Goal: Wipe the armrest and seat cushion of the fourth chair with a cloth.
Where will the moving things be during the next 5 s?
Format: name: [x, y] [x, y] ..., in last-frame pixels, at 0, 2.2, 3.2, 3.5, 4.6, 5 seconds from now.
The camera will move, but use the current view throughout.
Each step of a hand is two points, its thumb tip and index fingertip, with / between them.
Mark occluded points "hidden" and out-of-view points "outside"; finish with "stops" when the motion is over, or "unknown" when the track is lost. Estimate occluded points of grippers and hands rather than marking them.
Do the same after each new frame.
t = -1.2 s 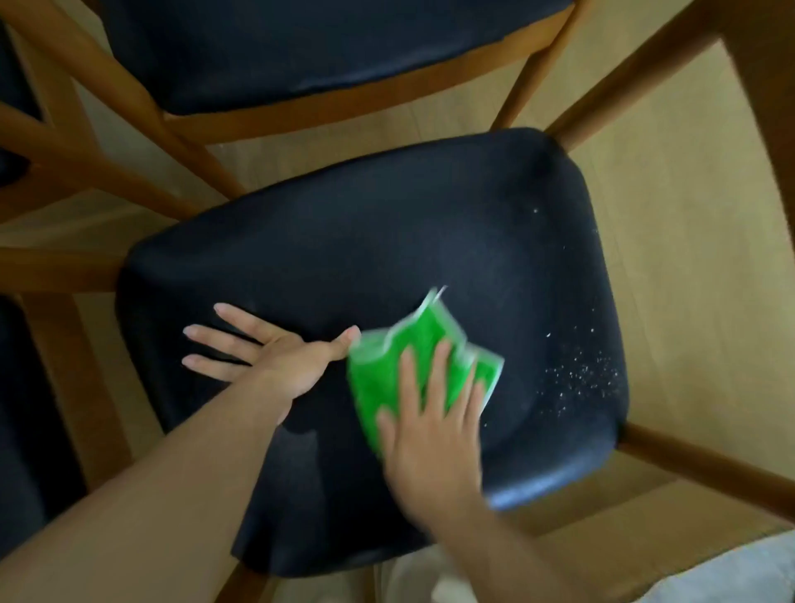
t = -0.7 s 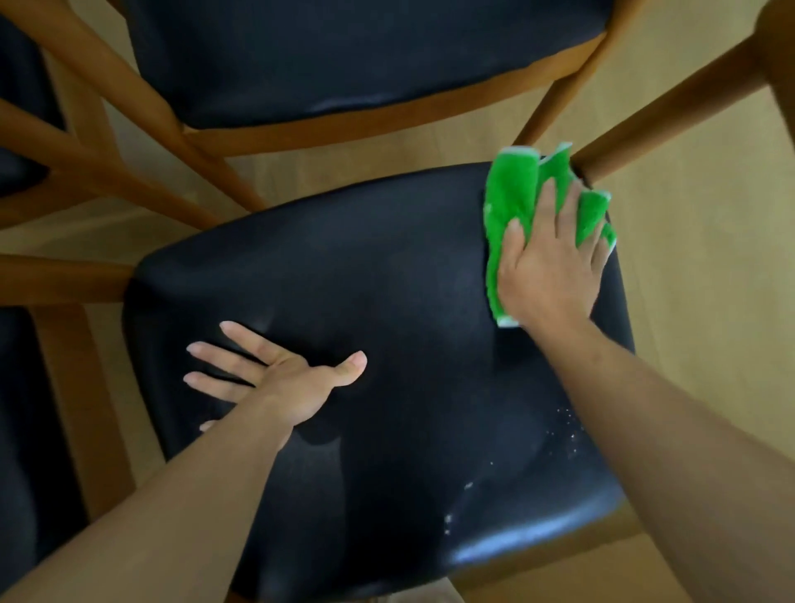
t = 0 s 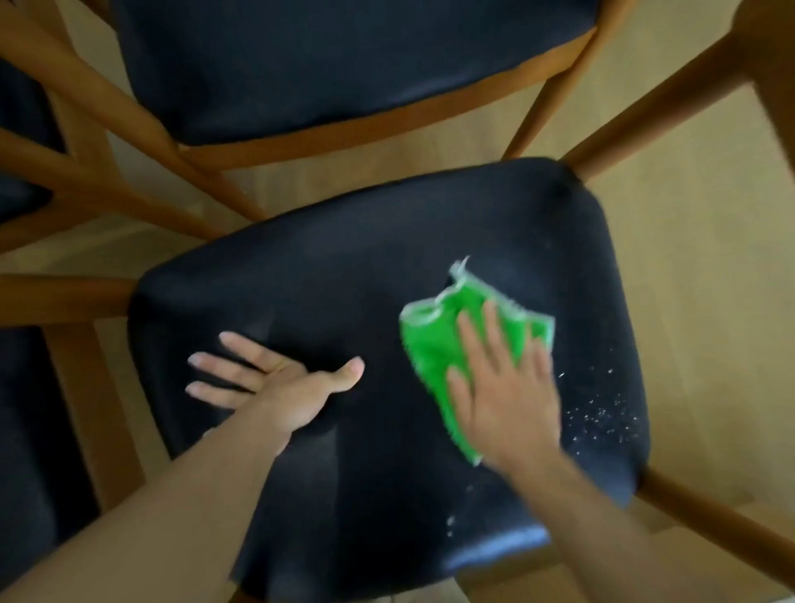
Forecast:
green cleaning cloth: [472, 352] [492, 472] [423, 478] [580, 330] [372, 279] [554, 208]
left hand: [375, 356]/[226, 333] [364, 360]/[323, 368] [372, 356]/[232, 332] [372, 356]/[230, 331] [359, 351]/[222, 335] [371, 355]/[223, 335]
right hand: [451, 367]/[465, 310] [443, 477]/[502, 466] [379, 510]/[422, 455] [546, 340]/[589, 302] [338, 315]/[356, 257] [533, 210]/[564, 177]

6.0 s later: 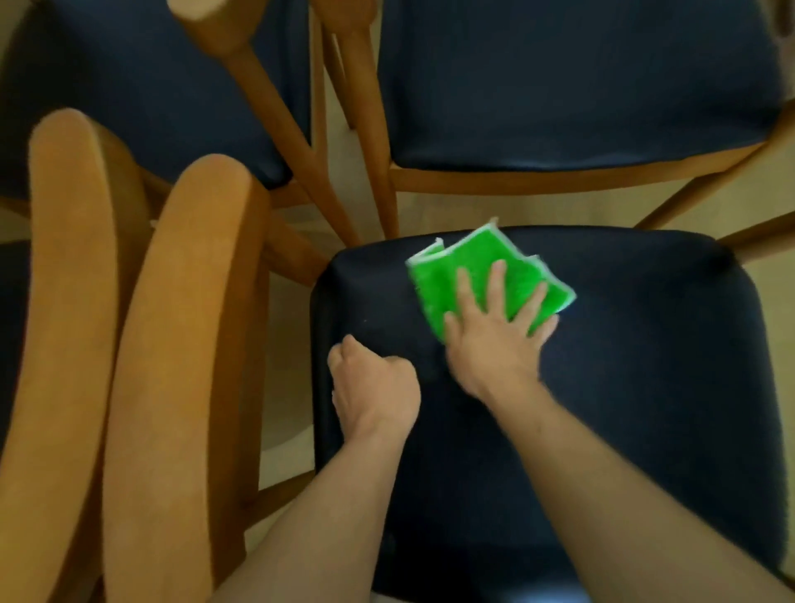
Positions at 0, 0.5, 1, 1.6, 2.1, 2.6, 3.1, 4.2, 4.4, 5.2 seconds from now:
green cleaning cloth: [484, 281] [524, 346] [506, 579] outside outside outside outside outside outside outside
left hand: [377, 356]/[339, 325] [366, 398]/[353, 359] [491, 490]/[463, 472] outside outside outside outside outside outside outside
right hand: [448, 311]/[464, 265] [506, 375]/[524, 324] [503, 567]/[469, 517] outside outside outside outside outside outside outside

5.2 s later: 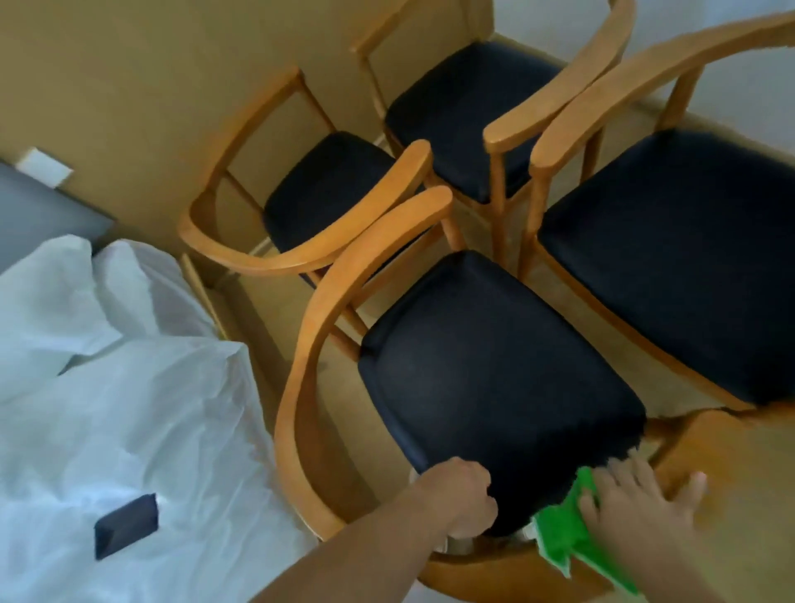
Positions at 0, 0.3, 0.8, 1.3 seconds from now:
green cleaning cloth: [581, 528] [592, 507] [615, 536] [482, 562]
left hand: [489, 492]/[476, 483] [462, 502]/[463, 502] [442, 503]/[438, 512] [452, 569]/[489, 514]
right hand: [589, 476]/[591, 454] [613, 476]/[620, 453] [638, 541]/[683, 523] [503, 568]/[478, 556]

